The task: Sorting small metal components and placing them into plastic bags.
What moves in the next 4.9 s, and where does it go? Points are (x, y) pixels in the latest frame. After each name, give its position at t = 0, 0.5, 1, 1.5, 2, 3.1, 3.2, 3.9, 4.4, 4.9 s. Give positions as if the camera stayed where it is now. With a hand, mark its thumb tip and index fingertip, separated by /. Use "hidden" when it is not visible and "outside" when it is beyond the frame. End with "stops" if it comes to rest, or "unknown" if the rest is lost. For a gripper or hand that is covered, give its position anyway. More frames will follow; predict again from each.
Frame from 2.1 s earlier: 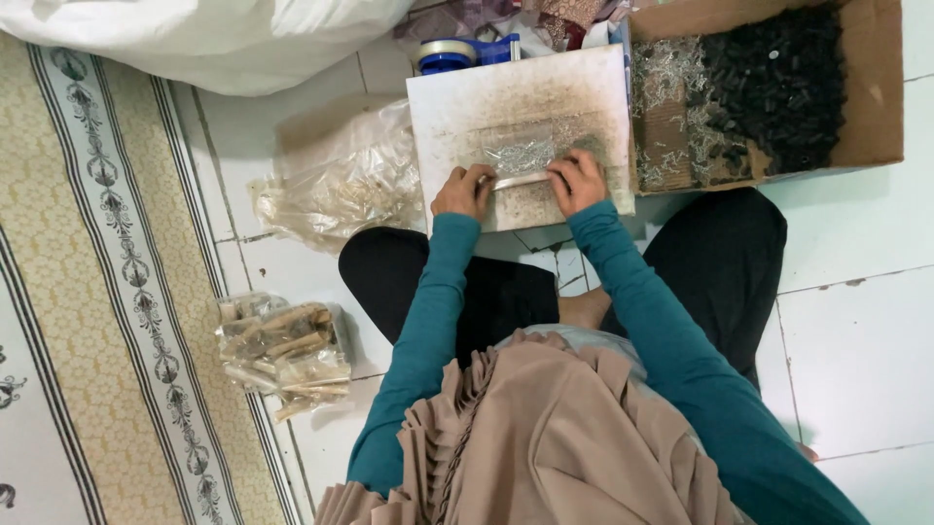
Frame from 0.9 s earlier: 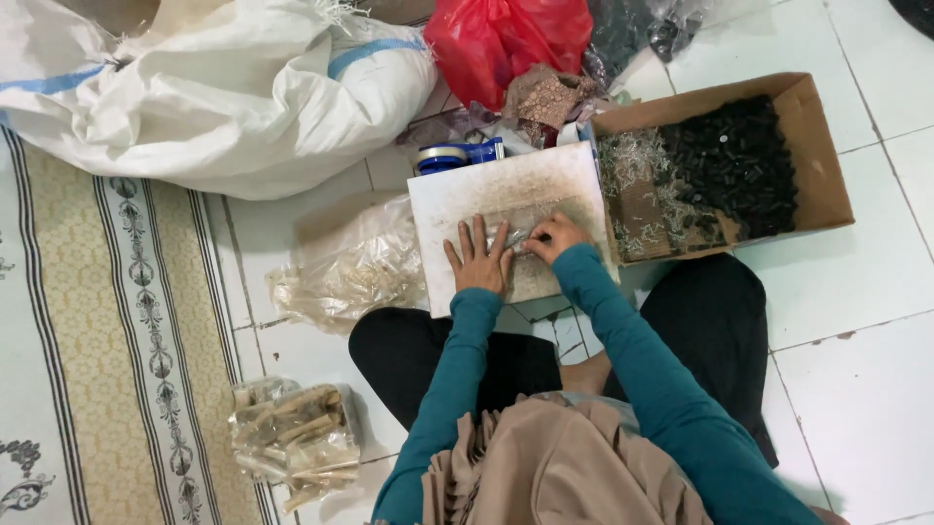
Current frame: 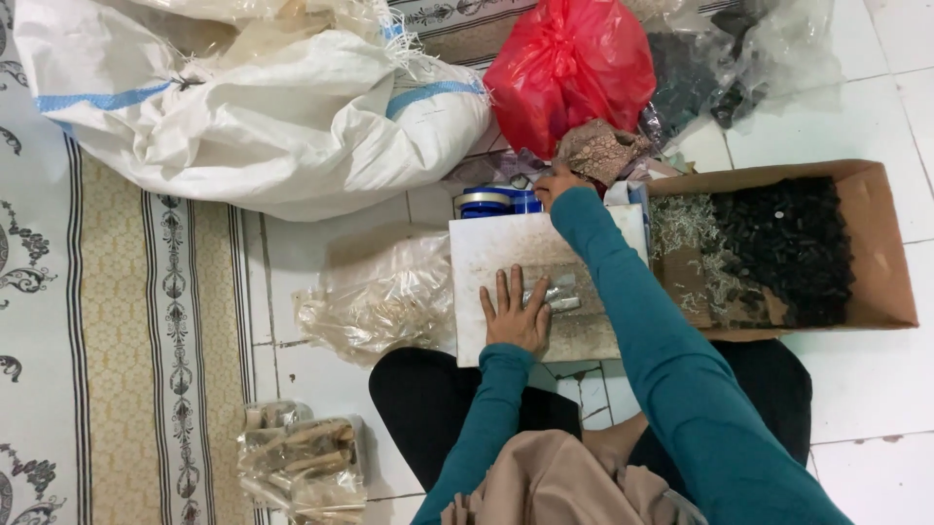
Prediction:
left hand: (548, 306)/(548, 276) (549, 305)/(550, 275) (548, 304)/(550, 275) (548, 304)/(550, 275) (546, 304)/(548, 275) (553, 305)/(553, 277) (553, 306)/(554, 279) (554, 308)/(552, 279) (554, 309)/(554, 280) (558, 317)/(556, 293)
right hand: (537, 189)/(534, 187) (532, 198)/(537, 193) (542, 190)/(554, 188) (562, 152)/(596, 130) (611, 131)/(575, 132) (575, 293)/(572, 293) (572, 293)/(566, 293) (561, 307)/(567, 291) (562, 307)/(559, 293) (573, 310)/(572, 290)

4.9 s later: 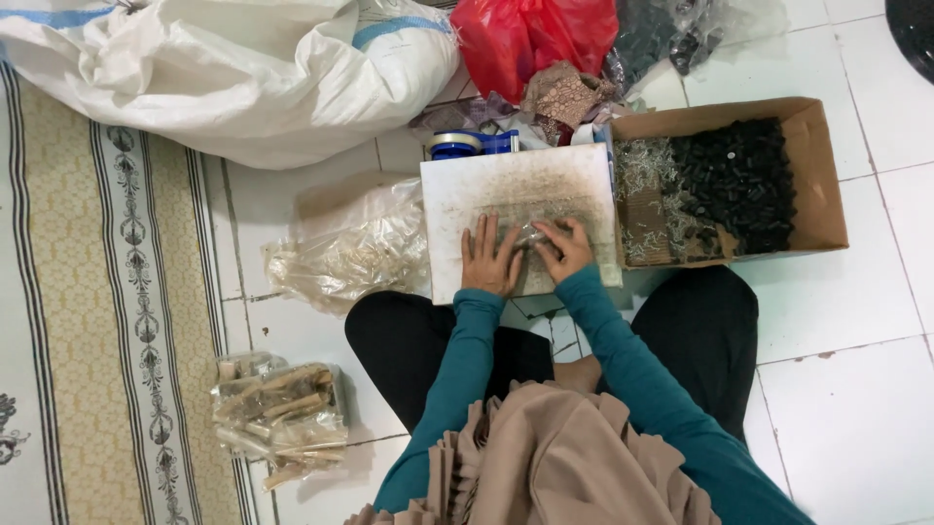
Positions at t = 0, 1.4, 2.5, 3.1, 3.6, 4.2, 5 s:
small clear plastic packet: (527, 236) (497, 269) (254, 383) (268, 391) hidden hidden hidden
brown patterned cloth: (563, 93) (563, 93) (563, 93) (563, 93) (563, 93) (563, 93) (510, 205)
left hand: (521, 248)/(520, 223) (482, 264)/(477, 262) (260, 404)/(249, 397) (265, 411)/(250, 397) (326, 340)/(319, 323) (528, 273)/(534, 257) (471, 237)/(492, 231)
right hand: (536, 242)/(534, 221) (503, 243)/(505, 242) (259, 364)/(237, 354) (286, 397)/(262, 383) (376, 306)/(360, 299) (560, 173)/(556, 164) (528, 279)/(518, 263)

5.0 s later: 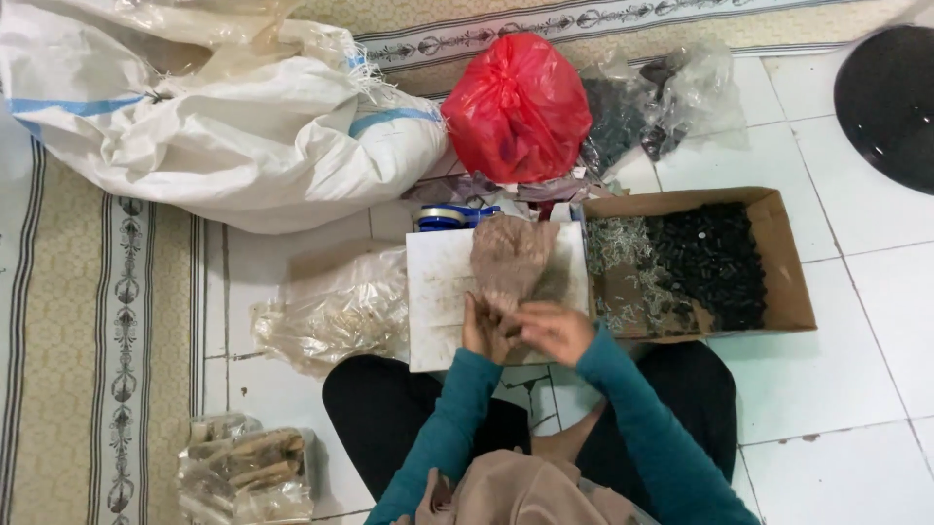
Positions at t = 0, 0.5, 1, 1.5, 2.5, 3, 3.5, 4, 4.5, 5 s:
brown patterned cloth: (509, 260) (488, 302) (511, 332) (521, 413) (520, 335) (526, 330) (512, 304) (527, 298) (533, 162) (496, 180)
left hand: (473, 289)/(492, 284) (489, 326)/(489, 320) (519, 331)/(514, 297) (495, 309)/(476, 282) (496, 333)/(510, 323) (520, 317)/(517, 313) (524, 278)/(512, 256) (552, 296)/(544, 288) (522, 273)/(543, 266) (542, 264)/(548, 258)
right hand: (526, 331)/(517, 314) (502, 344)/(487, 314) (533, 309)/(532, 286) (516, 311)/(514, 301) (523, 363)/(500, 337) (531, 344)/(512, 306) (532, 302)/(520, 306) (543, 260)/(539, 248) (586, 126)/(587, 115) (592, 221)/(588, 213)

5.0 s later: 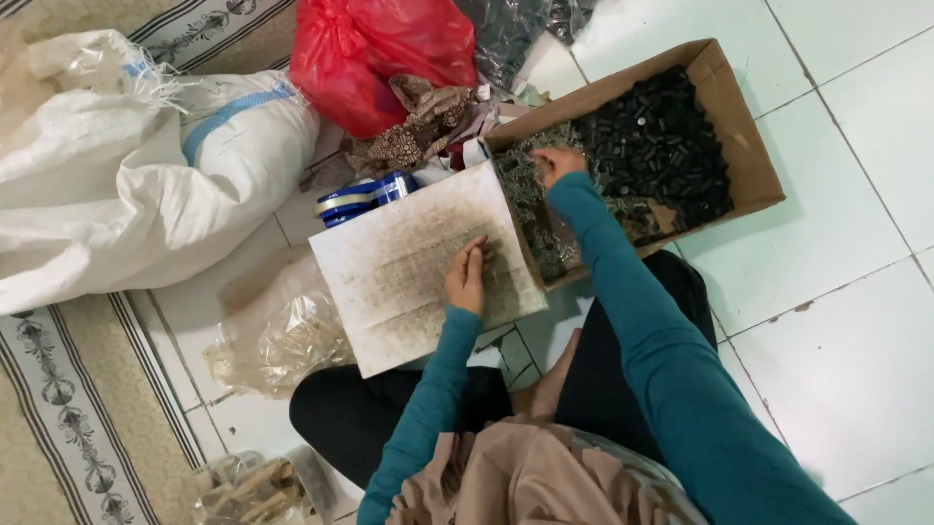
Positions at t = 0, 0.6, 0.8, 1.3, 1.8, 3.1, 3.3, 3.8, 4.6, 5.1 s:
handful of small silver screws: hidden hidden hidden hidden (559, 236) (467, 353) (430, 341) (385, 333) stops
left hand: (474, 251)/(483, 237) (473, 254)/(484, 242) (473, 257)/(484, 245) (469, 260)/(480, 248) (472, 272)/(482, 259) (471, 336)/(474, 310) (433, 327)/(439, 302) (367, 320)/(376, 298) (372, 341)/(382, 321) (427, 319)/(442, 301)
right hand: (539, 158)/(532, 150) (555, 169)/(559, 159) (525, 192)/(514, 169) (521, 195)/(521, 188) (556, 221)/(561, 209) (514, 322)/(504, 303) (474, 310)/(467, 292) (431, 298)/(427, 284) (455, 310)/(447, 295) (454, 353)/(419, 342)

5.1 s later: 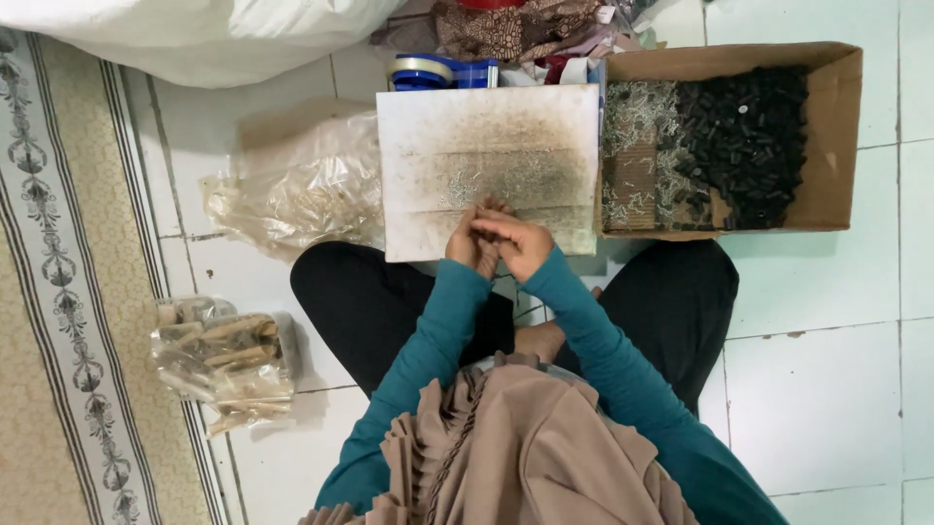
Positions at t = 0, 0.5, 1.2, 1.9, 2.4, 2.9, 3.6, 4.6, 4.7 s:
handful of small silver screws: hidden (537, 223) (561, 216) (570, 233) (553, 234) (474, 203) hidden hidden hidden
left hand: (472, 206)/(489, 194) (525, 195)/(547, 188) (570, 216)/(577, 179) (549, 204)/(585, 193) (530, 205)/(563, 191) (445, 197)/(461, 179) (600, 165)/(608, 140) (611, 130)/(613, 104) (610, 133)/(616, 103)
right hand: (507, 239)/(477, 217) (607, 157)/(609, 139) (615, 156)/(613, 141) (636, 184)/(641, 174) (580, 222)/(583, 211) (490, 201)/(484, 188) (610, 166)/(610, 154) (597, 132)/(601, 116) (592, 148)/(593, 134)

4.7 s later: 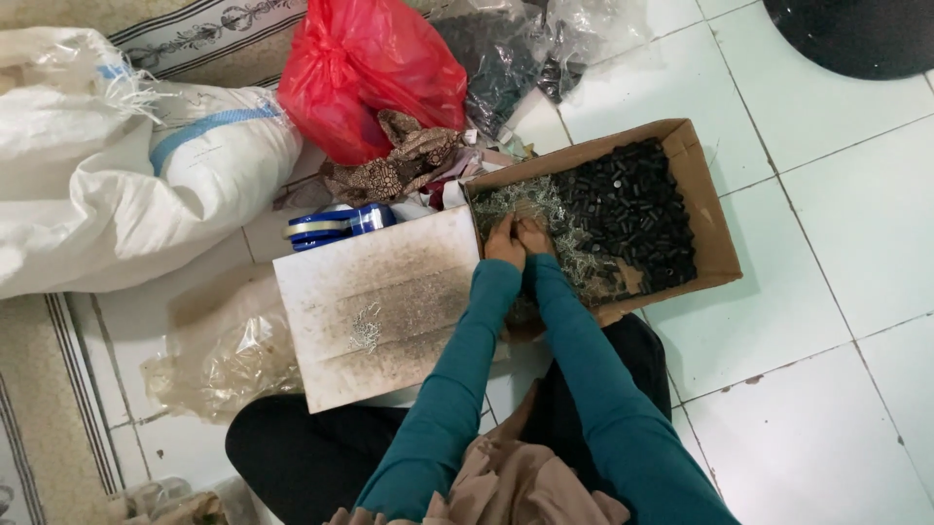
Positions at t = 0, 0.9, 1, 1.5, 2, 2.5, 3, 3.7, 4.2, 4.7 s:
handful of small silver screws: hidden (522, 287) (522, 291) (493, 324) (404, 314) hidden hidden hidden hidden hidden
handful of small silver screws: hidden hidden hidden hidden hidden hidden hidden hidden (535, 256) (524, 289)
left hand: (513, 236)/(512, 209) (512, 285)/(510, 267) (510, 294)/(507, 273) (478, 338)/(475, 309) (397, 325)/(384, 304) (412, 301)/(405, 278) (516, 245)/(499, 224) (514, 220)/(501, 225) (523, 245)/(521, 230) (517, 294)/(507, 263)
right hand: (522, 235)/(519, 223) (534, 288)/(536, 268) (534, 297)/(536, 275) (510, 332)/(502, 305) (422, 318)/(404, 299) (462, 280)/(451, 268) (534, 242)/(527, 223) (523, 235)/(527, 223) (540, 257)/(547, 244) (528, 301)/(534, 274)

